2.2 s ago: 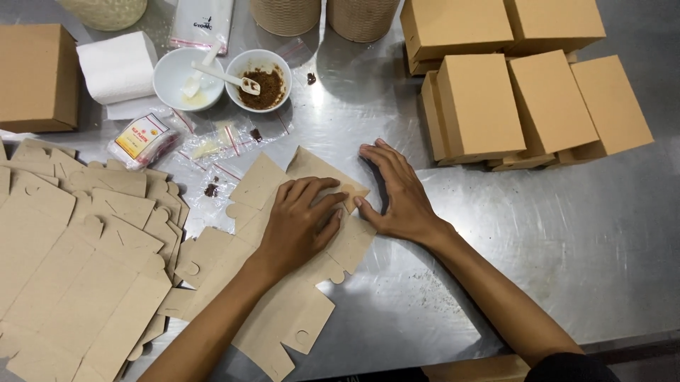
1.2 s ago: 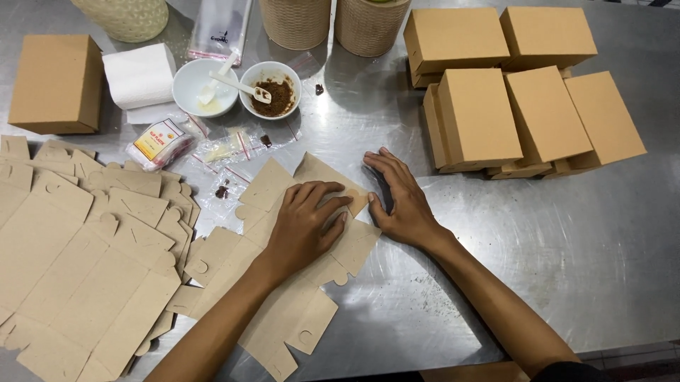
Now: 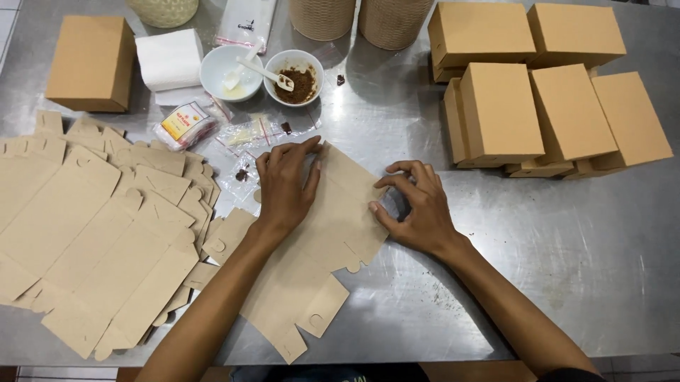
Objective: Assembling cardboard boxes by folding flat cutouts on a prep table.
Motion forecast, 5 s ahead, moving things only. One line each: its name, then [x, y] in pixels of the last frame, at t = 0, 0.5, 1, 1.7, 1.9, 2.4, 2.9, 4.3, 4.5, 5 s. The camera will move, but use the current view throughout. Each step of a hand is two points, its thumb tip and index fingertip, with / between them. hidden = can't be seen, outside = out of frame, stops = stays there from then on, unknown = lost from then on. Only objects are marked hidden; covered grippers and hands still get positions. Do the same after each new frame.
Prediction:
flat cardboard box cutout: [300, 244] [296, 247] [294, 247] stops
left hand: [315, 165]/[318, 138] [300, 162]/[310, 141] [292, 155]/[305, 154] [334, 173]/[322, 160] [349, 202]/[331, 167] [340, 207]/[332, 168] [347, 212]/[333, 173] [345, 213]/[330, 168] [350, 219]/[323, 180] [349, 224]/[331, 182]
right hand: [374, 205]/[378, 188] [377, 220]/[379, 173] [379, 222]/[362, 213] [372, 224]/[357, 206] [370, 219]/[360, 193] [360, 217]/[359, 188] [366, 204]/[360, 186] [367, 205]/[358, 184] [365, 209]/[359, 188] [355, 232]/[355, 196]

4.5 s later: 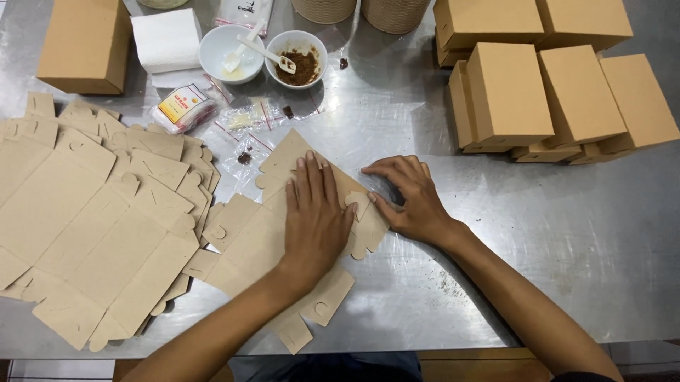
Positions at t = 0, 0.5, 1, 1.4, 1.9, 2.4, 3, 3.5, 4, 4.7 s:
flat cardboard box cutout: [292, 238] [293, 237] [291, 231] [292, 218] [295, 208] [313, 204] [314, 201] stops
left hand: [355, 205]/[326, 165] [353, 211]/[334, 167] [357, 208]/[339, 168] [361, 211]/[346, 166] [375, 220]/[379, 186] [387, 247]/[399, 221] [386, 241]/[387, 211] [379, 241]/[388, 204] [373, 241]/[390, 201] [373, 241]/[391, 202]
right hand: [370, 194]/[363, 172] [360, 218]/[360, 181] [368, 198]/[367, 190] [371, 202]/[379, 209] [377, 239]/[385, 245] [406, 190]/[393, 160] [396, 199]/[397, 134] [388, 189]/[398, 131] [383, 183]/[396, 134] [401, 199]/[397, 133]

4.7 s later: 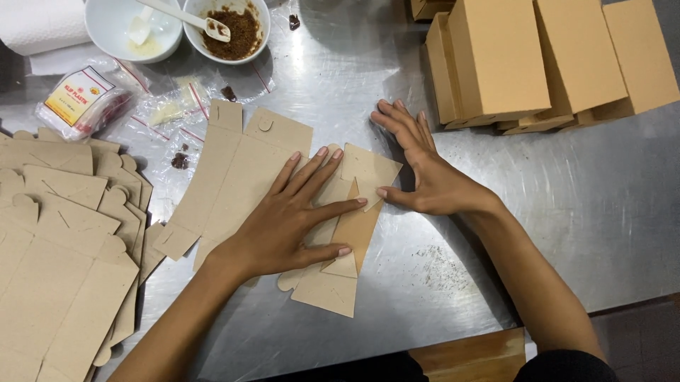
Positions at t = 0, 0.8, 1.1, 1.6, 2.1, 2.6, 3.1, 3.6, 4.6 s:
right hand: [378, 193]/[369, 115] [363, 184]/[369, 117] [359, 179]/[368, 115] [357, 177]/[367, 116] [371, 186]/[369, 117] [374, 194]/[368, 119] [374, 191]/[368, 120] [361, 181]/[367, 118] [374, 192]/[367, 123]

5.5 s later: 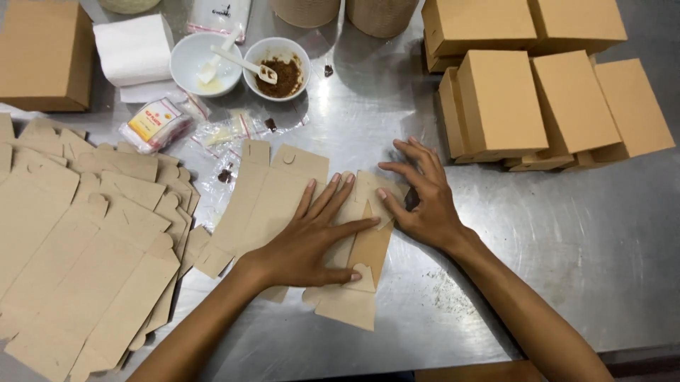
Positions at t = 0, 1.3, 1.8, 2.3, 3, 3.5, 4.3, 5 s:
flat cardboard box cutout: [300, 231] [293, 224] [293, 222] [293, 223] [290, 226] [294, 218] [306, 208] [306, 207]
left hand: [359, 278]/[380, 221] [358, 220]/[332, 163] [359, 220]/[335, 163] [350, 211]/[330, 158] [313, 198]/[333, 159] [303, 152]/[313, 136] [350, 138]/[353, 113] [368, 168]/[364, 122]
right hand: [379, 192]/[379, 167] [380, 215]/[368, 168] [371, 219]/[368, 165] [358, 236]/[368, 163] [355, 237]/[365, 189] [373, 228]/[389, 223] [409, 184]/[410, 177] [406, 180]/[398, 169]

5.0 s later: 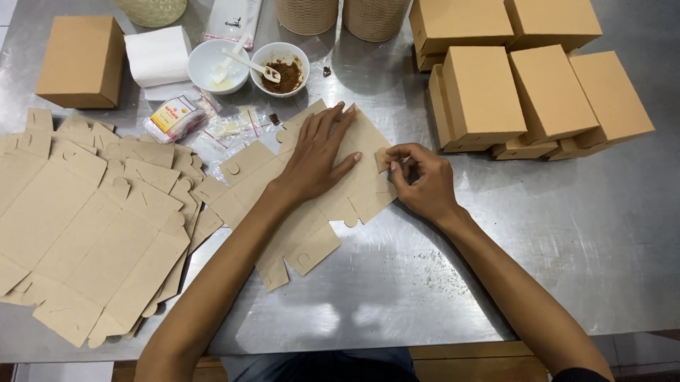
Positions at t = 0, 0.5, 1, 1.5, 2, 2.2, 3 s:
right hand: [396, 165]/[387, 155] [386, 169]/[380, 162] [382, 167]/[378, 162] [393, 162]/[377, 164] [374, 168]/[385, 152] [380, 171]/[395, 169] [394, 178]/[399, 150]

